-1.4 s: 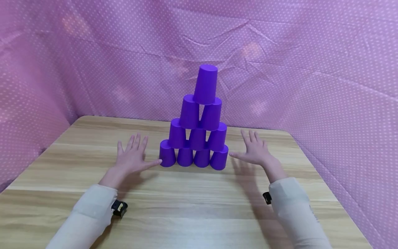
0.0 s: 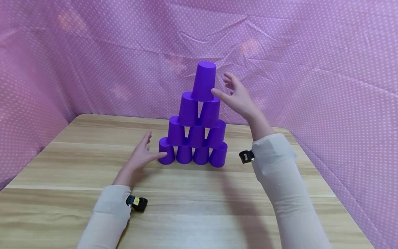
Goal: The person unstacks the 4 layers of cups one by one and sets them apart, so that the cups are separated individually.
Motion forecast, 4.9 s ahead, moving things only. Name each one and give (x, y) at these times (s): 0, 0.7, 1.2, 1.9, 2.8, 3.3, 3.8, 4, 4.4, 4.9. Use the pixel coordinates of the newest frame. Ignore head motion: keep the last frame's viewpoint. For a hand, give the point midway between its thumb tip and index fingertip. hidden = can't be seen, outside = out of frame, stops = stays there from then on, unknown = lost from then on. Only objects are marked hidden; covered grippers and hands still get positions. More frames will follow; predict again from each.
purple plastic cup: (205, 81) (204, 81) (203, 81) (206, 78) (237, 83) (254, 100) (258, 118) (259, 124) (258, 133) (256, 138)
left hand: (156, 141) (163, 144) stops
right hand: (216, 81) (206, 73) (202, 74) (205, 71) (237, 76) (255, 94) (258, 113) (258, 120) (257, 129) (255, 135)

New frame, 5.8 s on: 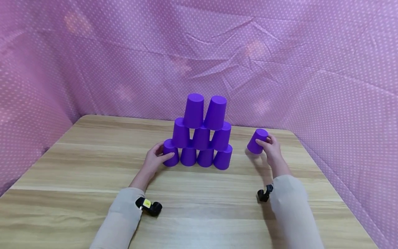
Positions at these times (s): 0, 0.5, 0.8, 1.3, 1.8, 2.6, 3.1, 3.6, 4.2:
right hand: (258, 136) (258, 136) (257, 137) (256, 138) (255, 138) (263, 129) (260, 123) (247, 116) (230, 112)

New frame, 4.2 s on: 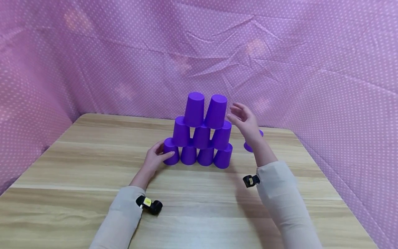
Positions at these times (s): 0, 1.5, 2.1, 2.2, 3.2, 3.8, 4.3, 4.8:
purple plastic cup: (216, 111) (226, 112) (250, 121) (253, 123) (266, 143) (272, 147) (274, 146) (277, 146)
right hand: (228, 109) (227, 106) (250, 116) (253, 119) (264, 138) (272, 142) (275, 140) (279, 140)

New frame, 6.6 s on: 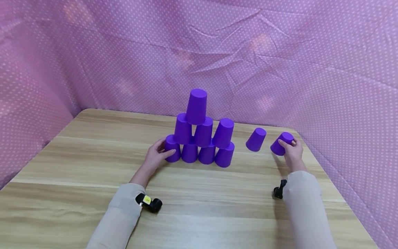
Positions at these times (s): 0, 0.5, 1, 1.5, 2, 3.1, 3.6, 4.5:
right hand: (282, 138) (288, 136) (291, 126) (284, 114) (265, 110) (217, 105) (203, 102) (195, 102)

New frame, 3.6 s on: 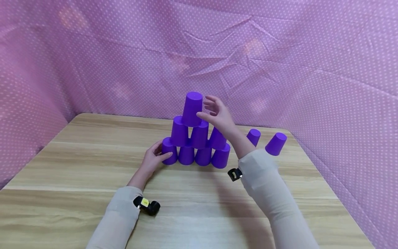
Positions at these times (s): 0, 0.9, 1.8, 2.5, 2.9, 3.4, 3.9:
purple plastic cup: (193, 109) (193, 110) (195, 115) (209, 129) (223, 135) (238, 145) (257, 154)
right hand: (199, 105) (192, 105) (195, 111) (210, 125) (223, 131) (239, 141) (258, 149)

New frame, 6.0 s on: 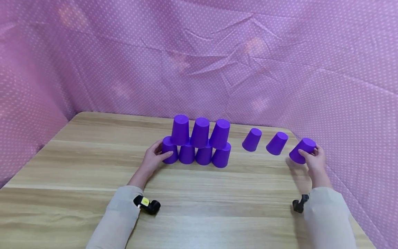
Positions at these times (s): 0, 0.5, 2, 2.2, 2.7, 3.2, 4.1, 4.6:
right hand: (302, 146) (302, 147) (309, 148) (312, 147) (318, 142) (314, 130) (270, 122) (249, 127)

